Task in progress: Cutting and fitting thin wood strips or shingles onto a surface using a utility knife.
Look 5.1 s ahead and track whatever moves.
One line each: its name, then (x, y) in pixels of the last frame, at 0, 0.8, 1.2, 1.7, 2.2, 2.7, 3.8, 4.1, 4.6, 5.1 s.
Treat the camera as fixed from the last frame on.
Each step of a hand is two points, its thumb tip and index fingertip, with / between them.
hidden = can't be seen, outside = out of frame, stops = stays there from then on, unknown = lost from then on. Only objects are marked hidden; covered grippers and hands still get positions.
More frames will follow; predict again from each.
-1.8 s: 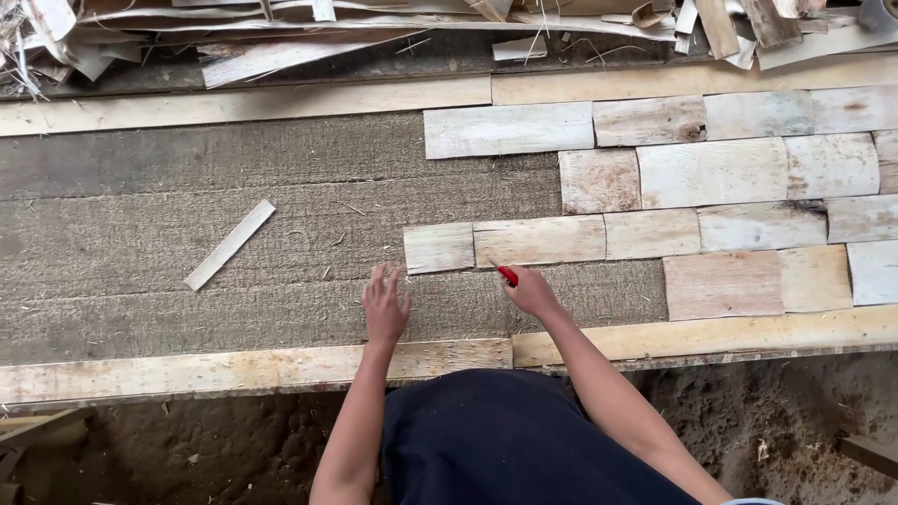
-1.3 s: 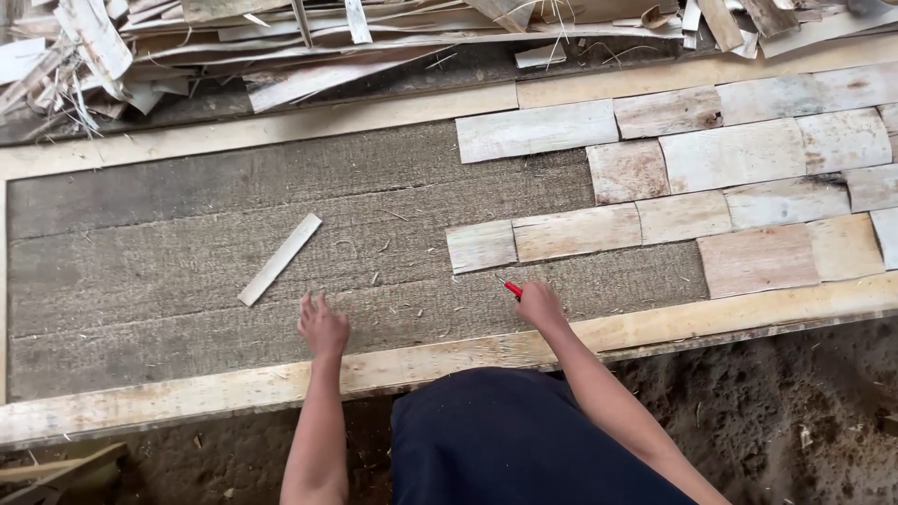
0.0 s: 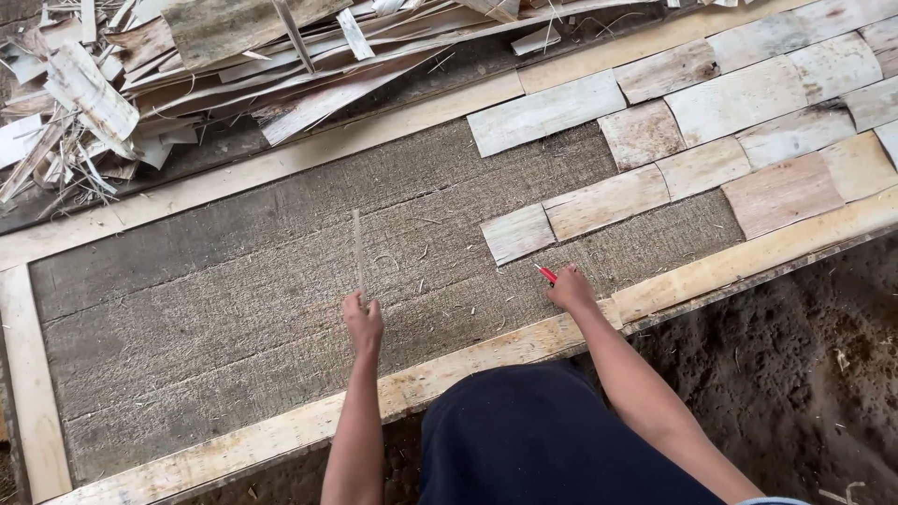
red utility knife: (547, 275) (565, 276) (573, 274) (576, 276) (576, 276) (576, 277) (558, 275) (559, 275) (566, 277) (564, 281)
narrow pale wood strip: (359, 258) (468, 219) (478, 217) (474, 220) (474, 222) (476, 221) (473, 282) stops
left hand: (374, 303)/(368, 292) (479, 264)/(485, 254) (493, 260)/(499, 250) (493, 261)/(500, 253) (493, 260)/(500, 252) (495, 260)/(502, 253) (449, 319)/(448, 309) (445, 319)/(446, 310) stops
right hand: (545, 298)/(564, 281) (566, 297)/(563, 277) (576, 294)/(574, 284) (576, 295)/(578, 289) (577, 296)/(577, 289) (576, 296)/(578, 290) (561, 293)/(564, 288) stops

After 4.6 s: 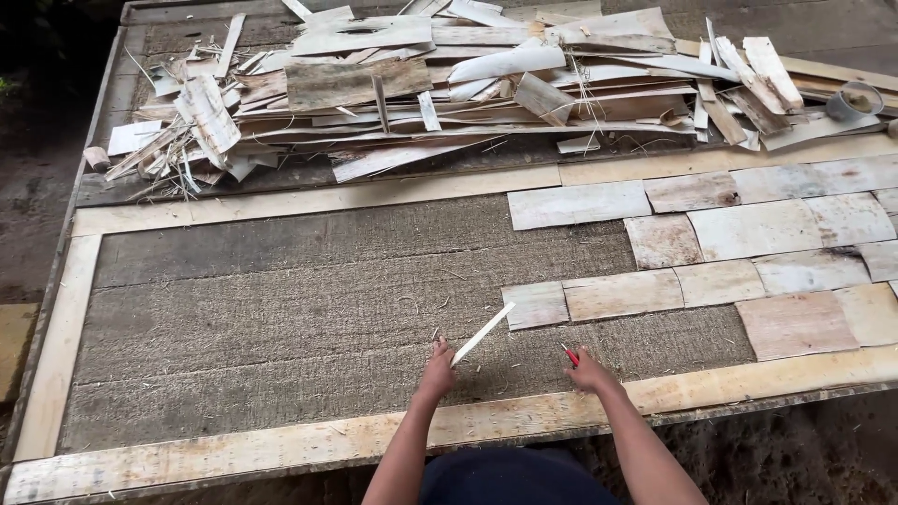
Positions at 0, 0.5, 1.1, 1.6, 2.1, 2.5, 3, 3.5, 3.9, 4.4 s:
red utility knife: (571, 355) (568, 357) (571, 351) (590, 224) (517, 73) (500, 67) (499, 72) (501, 47) (476, 68) (472, 61)
narrow pale wood strip: (481, 334) (480, 337) (482, 294) (478, 232) (476, 212) (474, 215) (476, 214) stops
long knotted veneer sheet: hidden hidden hidden hidden hidden hidden hidden hidden (528, 65) (496, 51)
small squarish veneer scrap: hidden hidden hidden hidden (489, 84) (489, 84) (485, 55) outside outside outside
curled white veneer piece: (507, 63) (507, 63) (507, 63) (507, 63) (507, 63) (507, 63) (505, 38) outside outside outside
left hand: (449, 370)/(455, 362) (443, 371)/(454, 362) (463, 329)/(456, 313) (451, 254)/(446, 235) (455, 236)/(443, 210) (453, 237)/(442, 212) (454, 237)/(443, 212) (455, 237)/(444, 212) (458, 232)/(446, 205) (458, 230)/(446, 203)
right hand: (563, 372)/(571, 361) (558, 369)/(576, 345) (568, 366)/(570, 354) (582, 238)/(586, 247) (523, 80)/(514, 87) (510, 81)/(492, 65) (498, 79)/(496, 73) (500, 50)/(490, 42) (468, 66)/(458, 68) (463, 56)/(462, 63)

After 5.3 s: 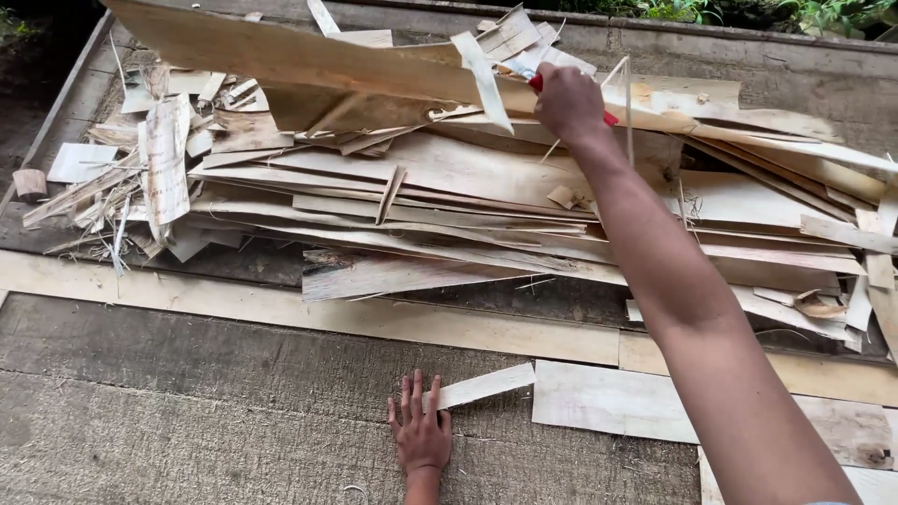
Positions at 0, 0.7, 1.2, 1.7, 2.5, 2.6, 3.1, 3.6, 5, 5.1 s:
red utility knife: (550, 88) (450, 197) (502, 164) (573, 216) (584, 148) (569, 155) (547, 248) (574, 397) outside outside
narrow pale wood strip: (481, 387) (481, 386) (479, 387) (477, 388) (479, 387) (480, 387) (483, 389) (261, 459) outside (280, 498)
long knotted veneer sheet: (519, 87) (499, 176) (499, 176) (499, 177) (470, 111) (464, 102) (562, 166) (547, 303) outside outside
short gray-white veneer strip: (484, 81) (426, 196) (493, 99) (523, 135) (523, 135) (523, 135) (523, 135) (523, 135) hidden hidden
left hand: (446, 410)/(438, 376) (444, 410)/(436, 376) (443, 411)/(433, 376) (439, 410)/(431, 377) (443, 410)/(435, 377) (443, 409)/(435, 377) (434, 412)/(439, 385) (317, 470)/(318, 454) outside outside
right hand: (548, 89)/(543, 97) (417, 214)/(450, 212) (471, 125)/(473, 140) (558, 181)/(583, 190) (587, 109)/(591, 121) (573, 111)/(567, 125) (538, 206)/(577, 189) (549, 345)/(584, 329) outside outside

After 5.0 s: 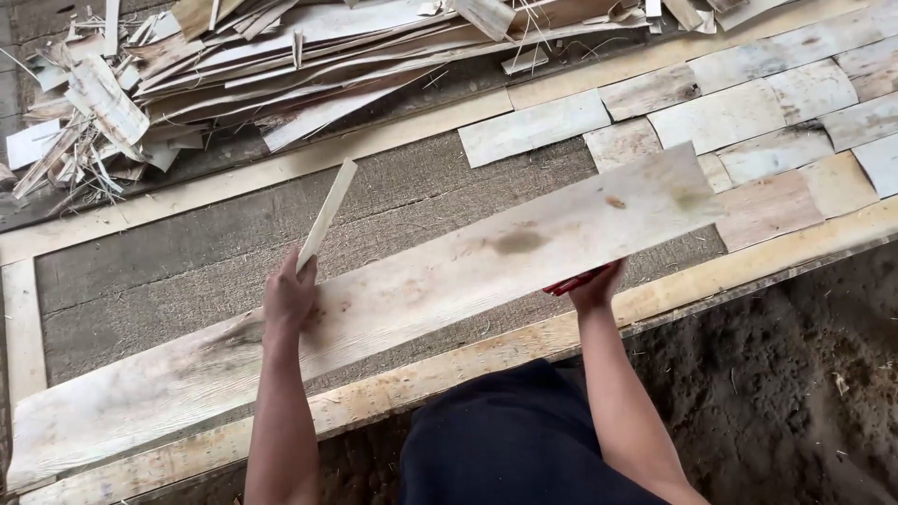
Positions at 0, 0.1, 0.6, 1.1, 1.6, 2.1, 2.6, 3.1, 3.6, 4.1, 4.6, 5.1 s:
red utility knife: (578, 281) (586, 283) (575, 293) (556, 297) (612, 309) (546, 265) (534, 231) (623, 280) (618, 266) (615, 272) (627, 276) (629, 194)
narrow pale wood strip: (326, 215) (317, 222) (290, 241) (425, 212) (429, 196) (441, 202) (444, 218) (452, 250) (473, 319) (393, 270) (390, 245) (408, 162)
long knotted veneer sheet: (379, 302) (367, 309) (339, 321) (330, 320) (322, 325) (330, 327) (321, 339) (310, 338) (322, 353) (329, 355) (326, 340) (335, 242)
left hand: (323, 260)/(310, 256) (313, 267)/(303, 268) (283, 288)/(275, 290) (400, 248)/(388, 239) (425, 248)/(410, 250) (434, 251)/(420, 254) (430, 265)/(423, 262) (408, 271)/(409, 266) (411, 321)/(418, 318) (373, 308)/(365, 307) (381, 285)/(365, 281) (393, 199)/(381, 197)
right hand: (629, 243)/(604, 247) (643, 254)/(614, 252) (592, 254)/(589, 266) (567, 252)/(570, 270) (620, 270)/(624, 288) (529, 266)/(541, 260) (501, 220)/(512, 237) (638, 220)/(593, 259) (608, 238)/(611, 233) (608, 245)/(610, 237) (609, 247)/(615, 242) (606, 176)/(608, 176)

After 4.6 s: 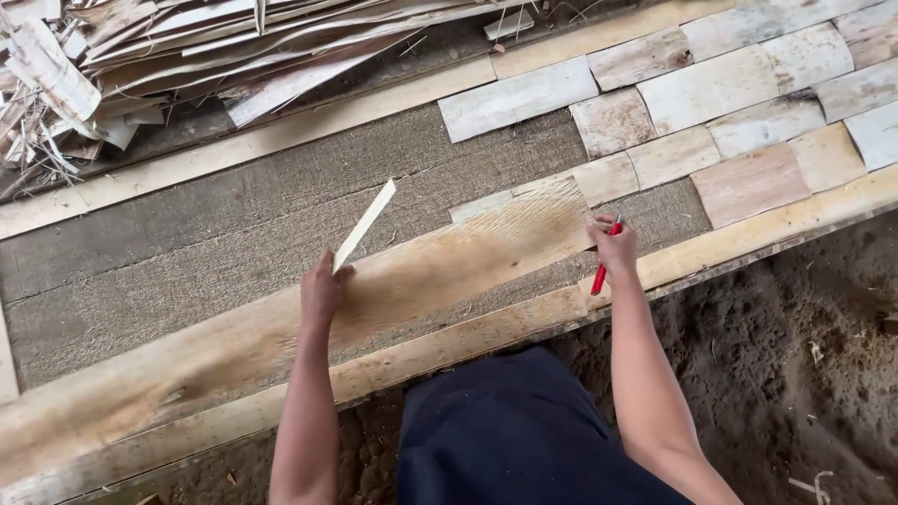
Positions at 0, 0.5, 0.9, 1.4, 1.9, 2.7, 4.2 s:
red utility knife: (608, 255) (613, 169) (602, 148) (597, 153) (598, 146) (576, 134) (476, 191)
narrow pale wood strip: (363, 226) (382, 137) (392, 126) (395, 137) (396, 136) (423, 145) (393, 159)
long knotted veneer sheet: (297, 327) (304, 225) (308, 199) (315, 204) (317, 202) (322, 200) (319, 215)
left hand: (355, 268)/(339, 263) (366, 177)/(353, 174) (373, 159)/(365, 157) (378, 168)/(366, 166) (382, 169)/(368, 166) (412, 178)/(395, 177) (384, 208)/(366, 197)
right hand: (590, 225)/(596, 220) (589, 150)/(591, 150) (580, 137)/(582, 137) (575, 145)/(576, 143) (576, 139)/(578, 136) (564, 139)/(571, 131) (456, 186)/(465, 185)

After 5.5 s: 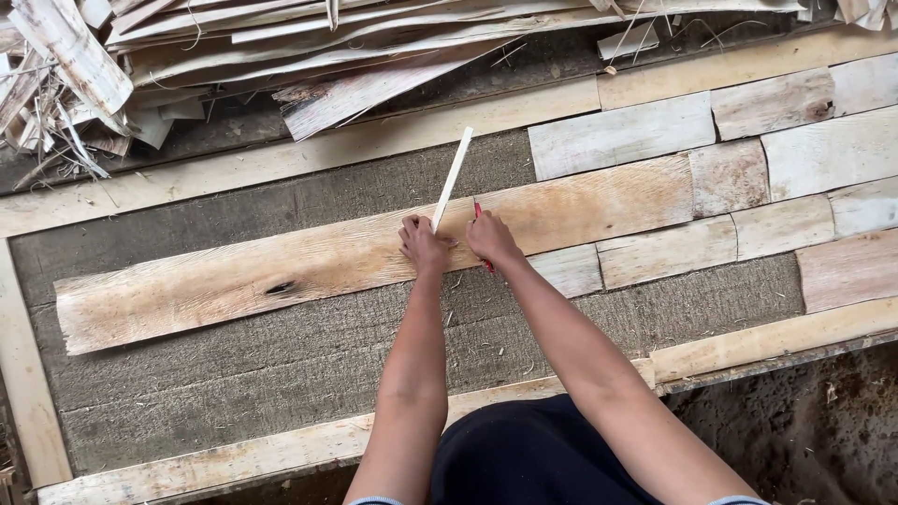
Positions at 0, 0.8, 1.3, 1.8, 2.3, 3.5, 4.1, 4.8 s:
red utility knife: (481, 236) (494, 311) (499, 308) (508, 301) (521, 305) (509, 323) (497, 336) (514, 369)
narrow pale wood strip: (452, 180) (459, 181) (478, 192) (461, 158) (458, 144) (328, 261) (329, 257) (405, 332)
long knotted veneer sheet: (382, 248) (376, 251) (374, 253) (374, 247) (388, 242) (279, 407) (266, 384) (275, 410)
left hand: (452, 244)/(433, 230) (451, 242)/(431, 227) (449, 240)/(434, 226) (439, 206)/(424, 196) (436, 196)/(424, 191) (316, 313)/(311, 309) (316, 304)/(307, 303) (436, 379)/(421, 367)
right hand: (470, 221)/(481, 226) (483, 302)/(494, 297) (487, 316)/(489, 318) (496, 311)/(495, 310) (500, 297)/(501, 302) (488, 311)/(501, 305) (478, 336)/(480, 323) (493, 374)/(490, 363)

